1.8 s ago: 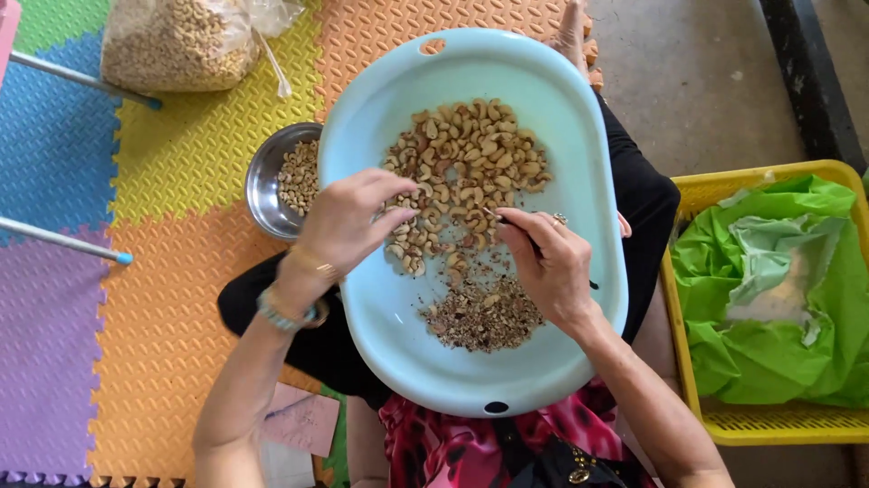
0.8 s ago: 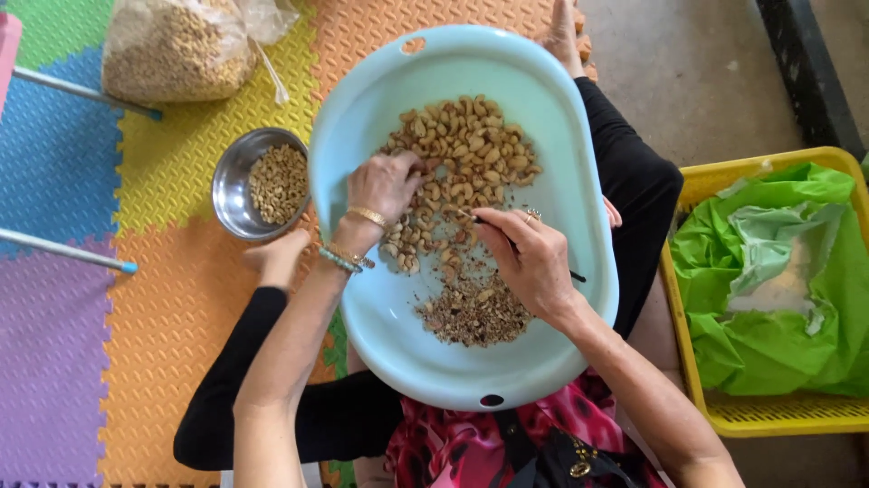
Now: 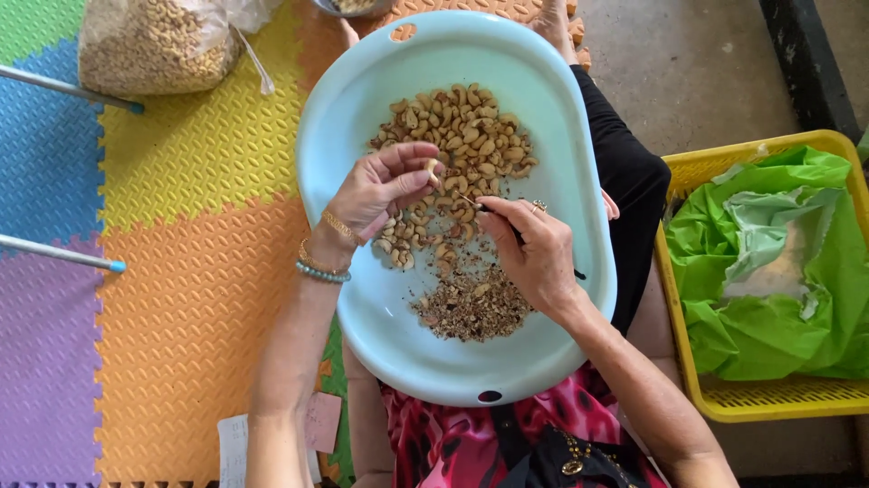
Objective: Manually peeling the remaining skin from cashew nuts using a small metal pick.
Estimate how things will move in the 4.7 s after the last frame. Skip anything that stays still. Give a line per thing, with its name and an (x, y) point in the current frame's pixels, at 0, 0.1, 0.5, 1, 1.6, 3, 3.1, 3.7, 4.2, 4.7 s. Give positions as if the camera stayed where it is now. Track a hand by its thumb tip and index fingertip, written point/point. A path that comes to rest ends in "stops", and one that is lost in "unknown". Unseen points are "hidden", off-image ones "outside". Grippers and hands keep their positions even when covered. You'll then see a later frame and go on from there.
small metal pick with black handle: (505, 222) (502, 222) (495, 232) (495, 232) (492, 241) stops
cashew nut: (434, 171) (435, 179) (436, 205) (452, 222) (450, 226) (439, 227) stops
left hand: (427, 174)/(432, 149) (426, 181)/(434, 158) (429, 212)/(435, 187) (444, 231)/(446, 211) (454, 247)/(451, 213) (442, 243)/(439, 211) (444, 243)/(440, 211) (439, 241)/(438, 210) (436, 240)/(440, 210) (430, 241)/(437, 211)
right hand: (488, 211)/(479, 203) (486, 211)/(478, 203) (477, 221)/(468, 213) (466, 229)/(464, 213) (461, 237)/(458, 222) (469, 234)/(460, 221) (475, 238)/(465, 223) (477, 232)/(470, 223) (469, 235)/(464, 227) (481, 238)/(471, 229)

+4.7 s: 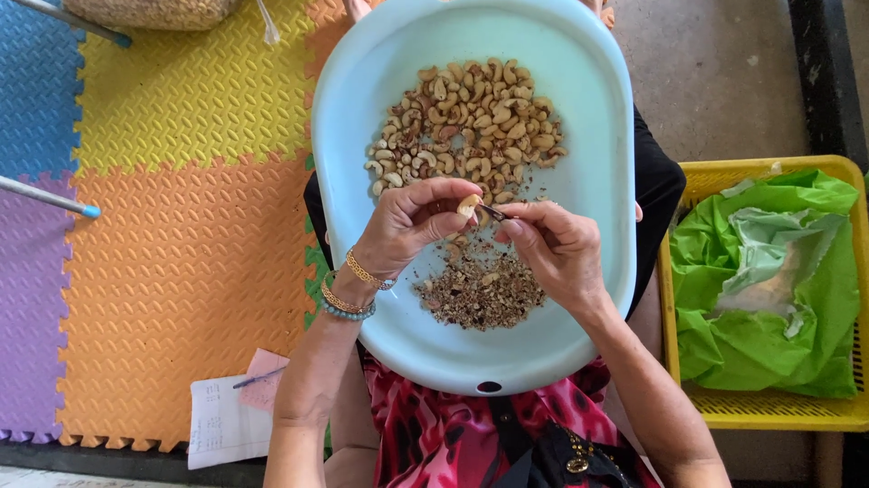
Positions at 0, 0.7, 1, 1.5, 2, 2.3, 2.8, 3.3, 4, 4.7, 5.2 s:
small metal pick with black handle: (523, 230) (521, 243) (519, 244) (519, 240) (531, 235) (534, 236) (538, 234) (536, 226) (543, 231) (527, 242) (524, 245)
cashew nut: (468, 205) (448, 231) (446, 231) (443, 229) (451, 231) (419, 235) (216, 171) (294, 148) (294, 148) hidden hidden
left hand: (461, 220)/(470, 188) (448, 246)/(449, 220) (449, 247)/(449, 218) (443, 241)/(446, 215) (450, 241)/(454, 217) (422, 246)/(422, 221) (219, 177)/(203, 164) (438, 234)/(452, 225) (462, 240)/(461, 236) (457, 227)/(456, 205) (461, 239)/(455, 215)
right hand: (512, 222)/(502, 212) (492, 234)/(481, 223) (486, 239)/(474, 230) (485, 233)/(474, 227) (505, 225)/(498, 212) (502, 225)/(498, 212) (508, 220)/(503, 209) (512, 213)/(510, 199) (515, 220)/(507, 207) (495, 232)/(487, 217) (492, 236)/(482, 222)

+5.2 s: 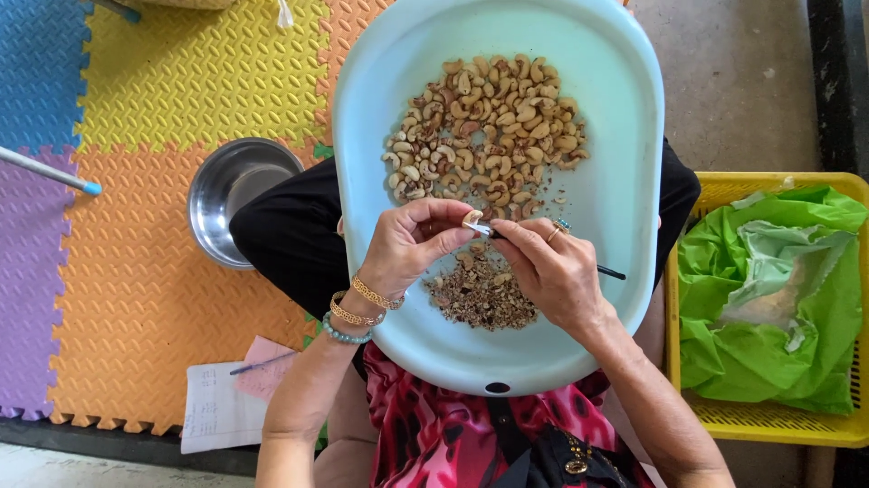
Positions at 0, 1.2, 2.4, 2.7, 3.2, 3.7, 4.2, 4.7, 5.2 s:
cashew nut: (472, 218) (467, 233) (461, 224) (461, 226) (465, 237) (467, 236) (468, 236) (463, 229) (477, 244)
left hand: (471, 237)/(466, 212) (469, 247)/(465, 226) (465, 237)/(458, 221) (461, 239)/(456, 223) (469, 250)/(460, 232) (475, 250)/(461, 229) (478, 252)/(461, 224) (468, 247)/(450, 224) (481, 265)/(469, 240)

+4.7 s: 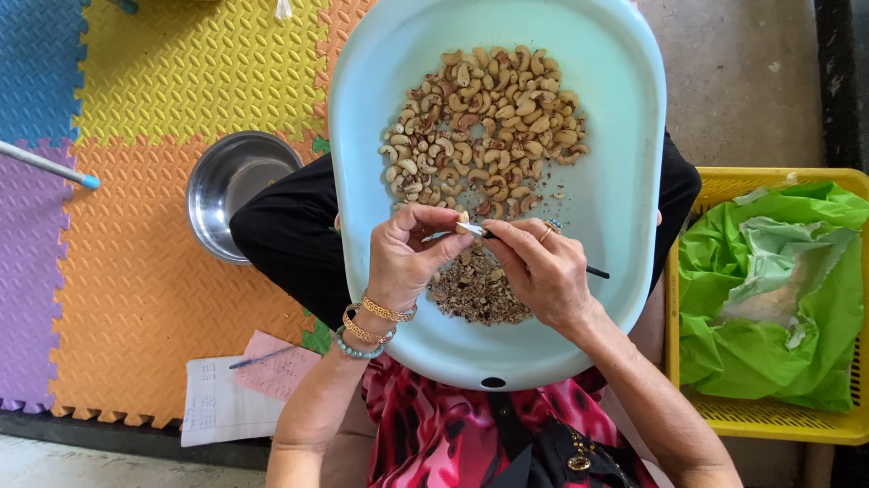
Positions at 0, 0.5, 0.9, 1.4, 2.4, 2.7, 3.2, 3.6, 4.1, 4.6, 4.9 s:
cashew nut: (463, 224) (477, 239) (464, 219) (466, 221) (466, 222) (465, 223) (466, 225) (466, 225) (464, 223) stops
left hand: (467, 242)/(450, 218) (481, 261)/(468, 235) (462, 232)/(459, 211) (472, 237)/(460, 215) (460, 230)/(462, 209) (462, 232)/(460, 213) (462, 232)/(459, 215) (463, 232)/(460, 217) (459, 231)/(457, 213) stops

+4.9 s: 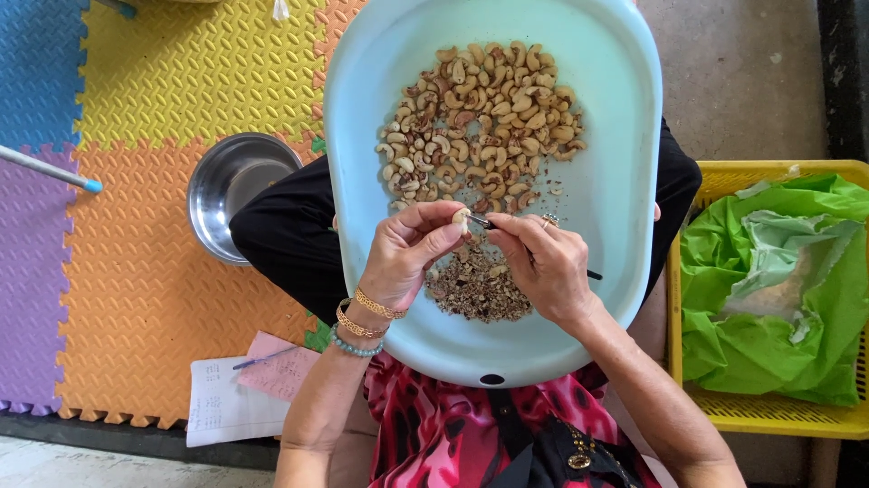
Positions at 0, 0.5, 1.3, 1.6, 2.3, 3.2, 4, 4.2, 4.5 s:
left hand: (458, 229)/(456, 210) (456, 223)/(466, 206) (455, 232)/(464, 214) (449, 229)/(462, 215) (451, 238)/(459, 215) (456, 249)/(455, 217) stops

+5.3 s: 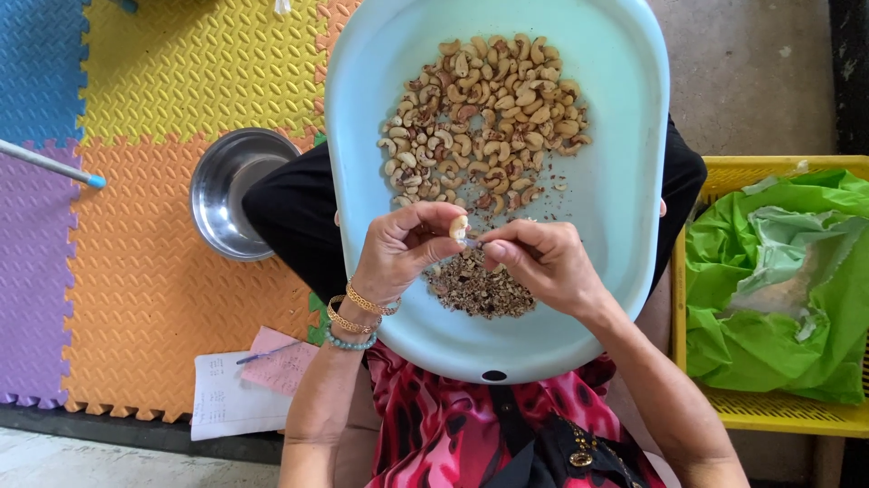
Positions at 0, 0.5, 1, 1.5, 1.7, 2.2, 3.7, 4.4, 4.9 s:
small metal pick with black handle: (519, 249) (535, 221) (534, 214) (538, 216) (534, 212) (526, 225) (538, 235) stops
cashew nut: (459, 228) (248, 192) stops
cashew nut: hidden hidden hidden hidden hidden (496, 220) (474, 208) stops
left hand: (461, 247)/(457, 213) (260, 195)/(244, 188) (425, 209)/(437, 198) (451, 205)/(458, 195) (462, 213)/(461, 202) (486, 228)/(491, 215) (459, 214)/(469, 204) (463, 221)/(467, 196) (458, 215)/(466, 195)
right hand: (494, 247)/(481, 247) (527, 212)/(513, 207) (527, 205)/(516, 201) (530, 208)/(519, 203) (528, 206)/(518, 201) (506, 224)/(505, 214) (504, 224)/(492, 208) stops

